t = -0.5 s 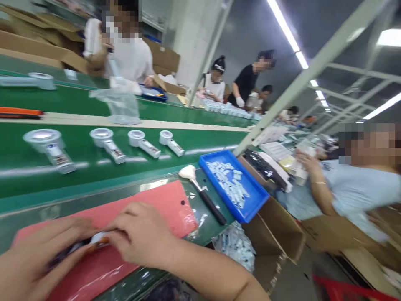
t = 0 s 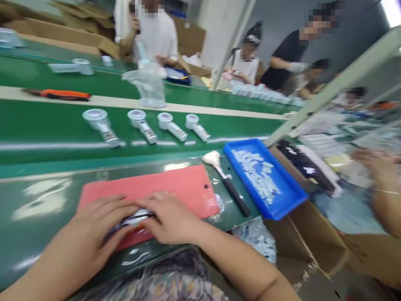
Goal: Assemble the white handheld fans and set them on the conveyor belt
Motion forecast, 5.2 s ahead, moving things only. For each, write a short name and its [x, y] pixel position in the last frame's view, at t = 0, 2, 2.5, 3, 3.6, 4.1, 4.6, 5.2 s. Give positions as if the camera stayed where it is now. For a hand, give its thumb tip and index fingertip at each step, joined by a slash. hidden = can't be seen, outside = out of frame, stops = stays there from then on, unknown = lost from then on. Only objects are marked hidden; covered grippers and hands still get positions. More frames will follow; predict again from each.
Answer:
white handheld fan: [128, 222] [90, 131] stops
white handheld fan: hidden hidden outside outside [124, 212] [121, 212] [122, 209] [116, 207]
small white fan handle cover: hidden hidden hidden hidden [196, 168] [171, 184] [166, 189] [132, 203]
left hand: [122, 226]/[135, 214] outside unknown

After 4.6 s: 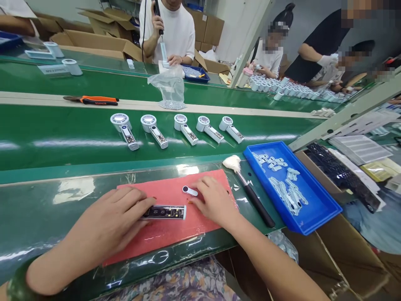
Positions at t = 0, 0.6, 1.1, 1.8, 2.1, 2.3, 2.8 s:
white handheld fan: [159, 212] [154, 210] [156, 224] [159, 223] [159, 225] [159, 224] [108, 145]
small white fan handle cover: [190, 191] [164, 206] [168, 214] [163, 218] [164, 219] [163, 219] [110, 152]
left hand: [147, 214]/[157, 205] [153, 208]/[160, 207] [154, 227]/[160, 221] [157, 226]/[165, 219] [156, 228]/[164, 217] [158, 227]/[165, 218] [94, 138]/[109, 141]
right hand: [192, 197]/[193, 190] [167, 208]/[166, 206] [169, 229]/[161, 206] [165, 225]/[161, 210] [169, 227]/[159, 212] [168, 226]/[159, 212] [174, 217]/[168, 202]

